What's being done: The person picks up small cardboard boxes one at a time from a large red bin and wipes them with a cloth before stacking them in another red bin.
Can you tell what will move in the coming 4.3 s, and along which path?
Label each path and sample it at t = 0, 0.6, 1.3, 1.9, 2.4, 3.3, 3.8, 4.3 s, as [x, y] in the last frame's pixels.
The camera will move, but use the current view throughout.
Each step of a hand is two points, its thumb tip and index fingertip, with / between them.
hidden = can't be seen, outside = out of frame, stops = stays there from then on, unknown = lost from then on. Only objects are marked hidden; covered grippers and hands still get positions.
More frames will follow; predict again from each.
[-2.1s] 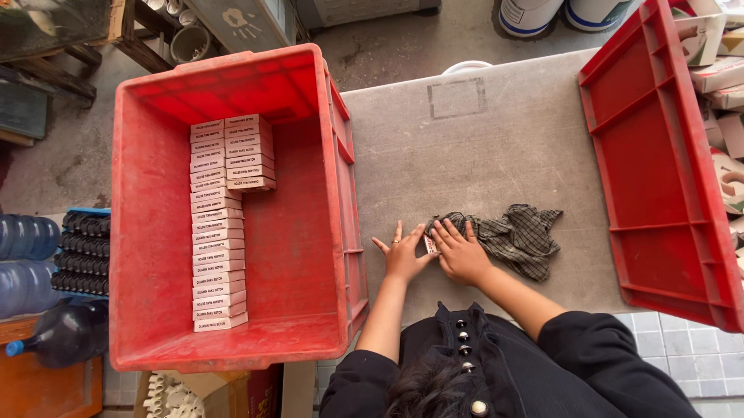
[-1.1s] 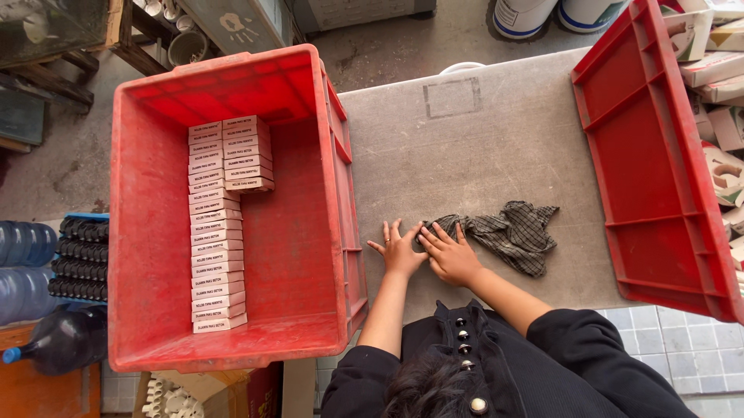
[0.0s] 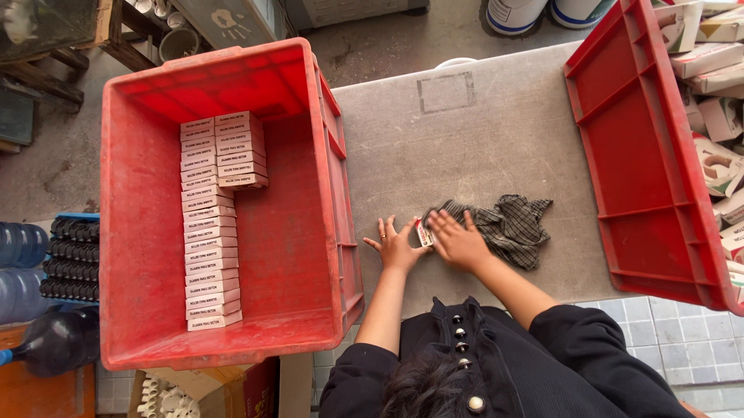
small white cardboard box: [428, 235] [429, 231] [443, 227] [441, 230] [438, 233] [426, 222] [421, 231] [418, 233]
left hand: [427, 250]/[416, 221] [429, 251]/[417, 220] [434, 238]/[425, 234] [433, 246]/[424, 226] [437, 245]/[424, 225] [429, 248]/[400, 216] [424, 248]/[406, 219] [422, 248]/[405, 220]
right hand: [431, 243]/[426, 219] [437, 243]/[432, 217] [475, 212]/[464, 204] [453, 254]/[428, 231] [463, 248]/[441, 220] [459, 208]/[442, 195] [428, 239]/[418, 216] [421, 243]/[411, 218]

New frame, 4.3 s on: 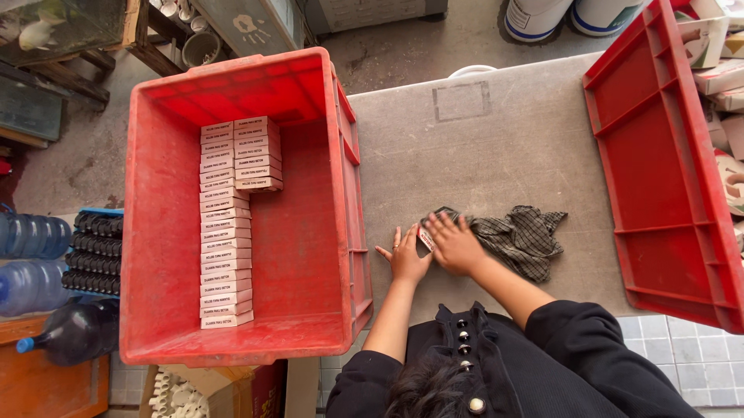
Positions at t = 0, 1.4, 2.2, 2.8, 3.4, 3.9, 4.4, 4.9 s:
small white cardboard box: [430, 238] [423, 194] [268, 199] [273, 191] [265, 193] stops
left hand: [434, 253]/[417, 225] [413, 240]/[378, 192] [267, 199]/[248, 195] [272, 201]/[266, 200] [252, 192]/[258, 198] [253, 188]/[262, 195] [248, 194]/[256, 204] [427, 112]/[414, 100]
right hand: [433, 249]/[423, 223] [470, 211]/[461, 185] [267, 185]/[275, 186] [282, 183]/[285, 183] [266, 172]/[278, 183] [245, 171]/[268, 183] [286, 157]/[312, 170] [493, 143]/[470, 132]

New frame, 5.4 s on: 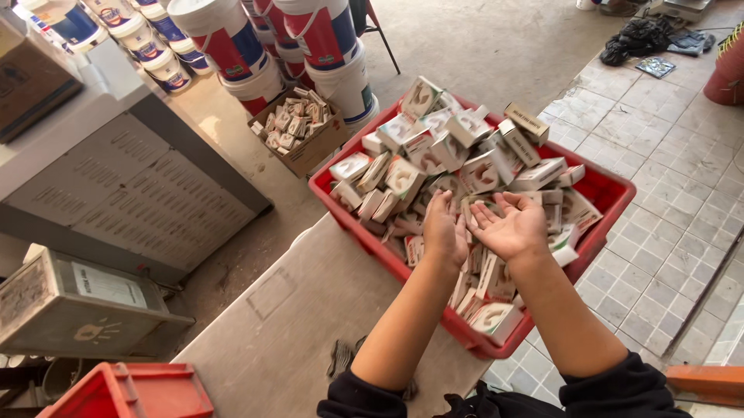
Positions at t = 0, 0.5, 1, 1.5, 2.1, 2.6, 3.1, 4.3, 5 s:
dark checked cloth: [346, 358] [346, 358] [346, 358] [346, 358] [388, 351] [377, 340] [375, 349] [375, 365] [376, 364]
small white cardboard box: [480, 174] [491, 167] [426, 241] outside outside outside outside outside outside
left hand: [450, 195]/[439, 191] [471, 149]/[456, 164] [415, 253]/[395, 233] outside outside outside outside outside outside
right hand: [504, 193]/[497, 195] [504, 174]/[515, 159] [449, 249]/[436, 248] outside [365, 371]/[354, 366] [383, 314]/[382, 308] [372, 331]/[372, 308] outside outside/[330, 417]

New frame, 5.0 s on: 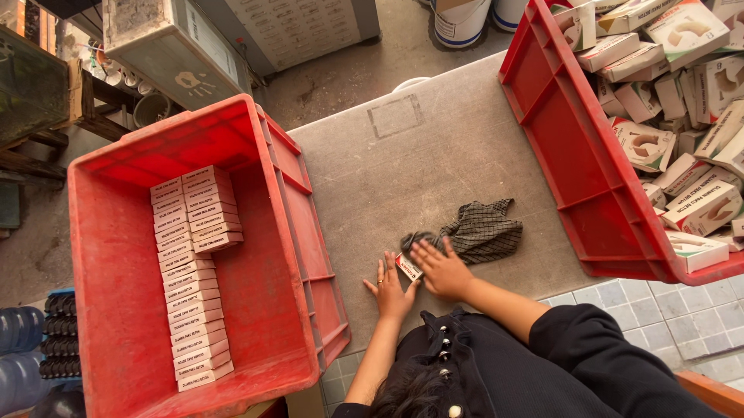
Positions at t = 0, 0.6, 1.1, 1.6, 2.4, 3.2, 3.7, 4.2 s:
right hand: [424, 278]/[409, 254] [436, 293]/[407, 272] [439, 291]/[413, 268] [438, 275]/[418, 253] [427, 287]/[407, 276] [423, 273]/[415, 249] [418, 280]/[409, 250] [426, 286]/[412, 260]

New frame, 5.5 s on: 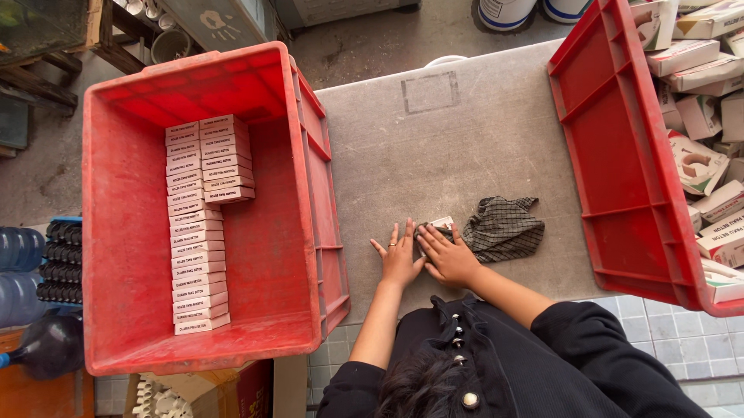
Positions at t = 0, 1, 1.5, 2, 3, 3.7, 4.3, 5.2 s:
small white cardboard box: [437, 232] [435, 265] [430, 241] [431, 239] [435, 236] [434, 227] [437, 232] [432, 227]
left hand: [426, 261]/[411, 219] [437, 274]/[416, 240] [430, 253]/[408, 224] [429, 271]/[420, 241] [428, 248]/[411, 226] [417, 242]/[425, 227] [432, 265]/[415, 226] [430, 251]/[409, 218]
right hand: [423, 266]/[416, 237] [466, 254]/[454, 244] [455, 233]/[445, 219] [442, 258]/[423, 236] [459, 251]/[443, 222] [483, 222]/[469, 205] [438, 268]/[421, 245] [451, 220]/[443, 206]

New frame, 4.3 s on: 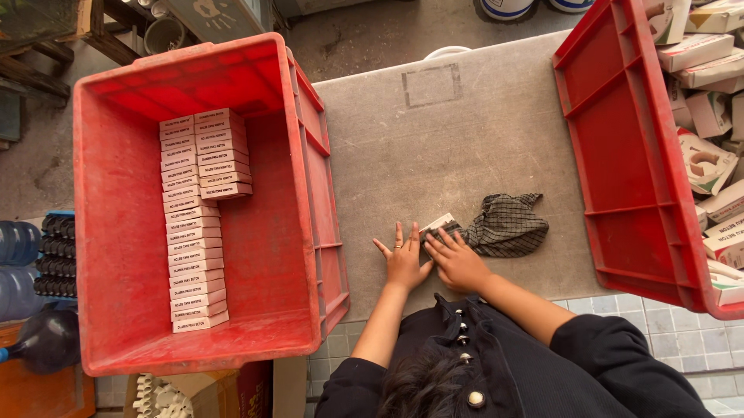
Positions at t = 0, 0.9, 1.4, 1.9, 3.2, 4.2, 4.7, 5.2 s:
left hand: [433, 264]/[415, 224] [431, 249]/[410, 216] [427, 248]/[410, 216] [429, 246]/[411, 215] [427, 250]/[410, 217] [429, 245]/[413, 226] [423, 254]/[419, 231] [423, 256]/[420, 231]
right hand: [439, 267]/[422, 244] [452, 218]/[444, 204] [442, 245]/[425, 219] [436, 243]/[421, 221] [443, 231]/[443, 206] [454, 216]/[440, 198] [437, 248]/[415, 230] [444, 243]/[431, 215]

